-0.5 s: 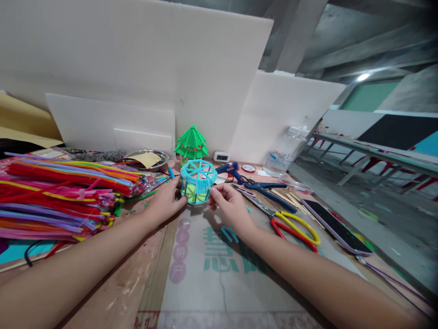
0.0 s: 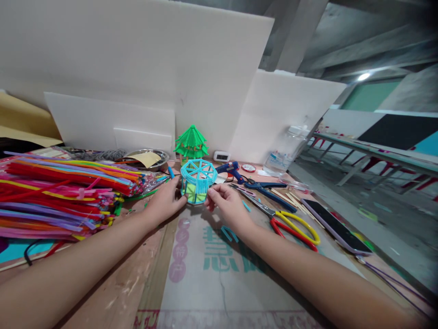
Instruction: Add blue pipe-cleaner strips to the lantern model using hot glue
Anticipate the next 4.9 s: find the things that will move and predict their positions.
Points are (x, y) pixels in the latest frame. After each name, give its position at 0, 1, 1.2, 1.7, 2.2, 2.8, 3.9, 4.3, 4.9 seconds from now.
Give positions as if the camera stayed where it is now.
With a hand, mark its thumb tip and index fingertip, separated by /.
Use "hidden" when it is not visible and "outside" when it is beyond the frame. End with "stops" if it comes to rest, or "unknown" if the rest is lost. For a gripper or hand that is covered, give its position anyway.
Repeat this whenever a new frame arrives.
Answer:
right hand: (206, 188)/(209, 196) (207, 189)/(210, 200) (206, 190)/(209, 199) (215, 185)/(215, 190) (214, 192)/(205, 183) (222, 190)/(237, 199) unknown

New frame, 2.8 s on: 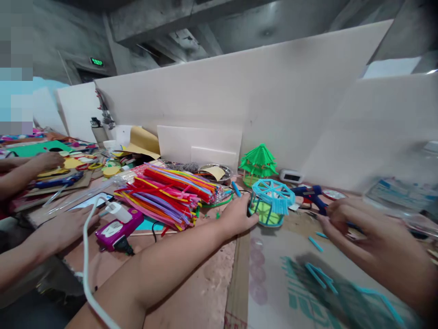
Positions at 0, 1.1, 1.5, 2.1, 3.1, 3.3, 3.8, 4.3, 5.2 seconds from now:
short blue pipe-cleaner strip: (315, 276) (315, 276) (315, 276) (315, 276) (315, 276) (315, 276) (309, 267) (299, 255) (285, 238)

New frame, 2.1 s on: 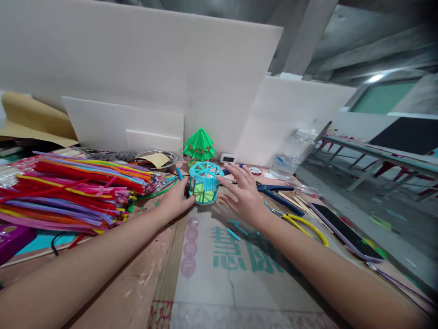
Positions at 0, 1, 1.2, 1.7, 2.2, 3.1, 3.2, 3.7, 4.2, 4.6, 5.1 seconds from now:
dark blue hot glue gun: (231, 170) (231, 170) (231, 170) (231, 170) (231, 170) (231, 170) (231, 170) (237, 169) (256, 159) (252, 186) (253, 190)
short blue pipe-cleaner strip: (234, 235) (234, 235) (234, 235) (231, 228) (226, 221) (219, 210) stops
right hand: (220, 194)/(216, 178) (213, 195)/(212, 174) (226, 195)/(224, 184) (227, 221)/(225, 221) unknown

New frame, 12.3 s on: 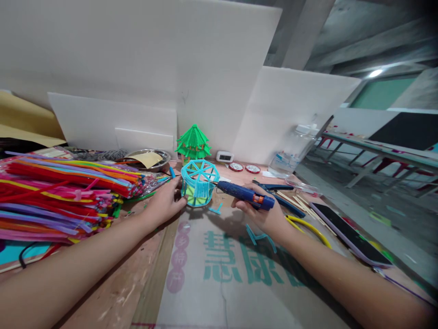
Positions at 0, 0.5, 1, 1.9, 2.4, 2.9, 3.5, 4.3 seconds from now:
dark blue hot glue gun: (245, 195) (253, 170) (233, 159) (230, 168) stops
short blue pipe-cleaner strip: (215, 211) (215, 211) (215, 211) (215, 211) (213, 210) (224, 186) (218, 179) (212, 185)
right hand: (232, 202)/(237, 197) (251, 175)/(246, 179) (231, 165)/(238, 167) (242, 182)/(245, 183) (214, 213)/(213, 209) (220, 190)/(220, 191) (217, 180)/(217, 189) (212, 189)/(213, 201)

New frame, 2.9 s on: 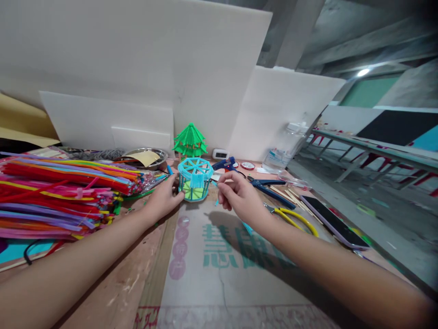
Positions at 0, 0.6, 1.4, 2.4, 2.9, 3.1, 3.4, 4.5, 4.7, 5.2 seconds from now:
short blue pipe-cleaner strip: (221, 181) (215, 175) (210, 181) (207, 185) (209, 185) (208, 185) (208, 185) hidden hidden hidden
right hand: (217, 185)/(218, 186) (214, 176)/(215, 184) (210, 184)/(211, 196) (205, 187)/(209, 197) (208, 186)/(210, 197) (206, 187)/(210, 197) (206, 186)/(209, 196) (211, 191)/(204, 179) (210, 193)/(204, 183) (233, 166)/(234, 173)

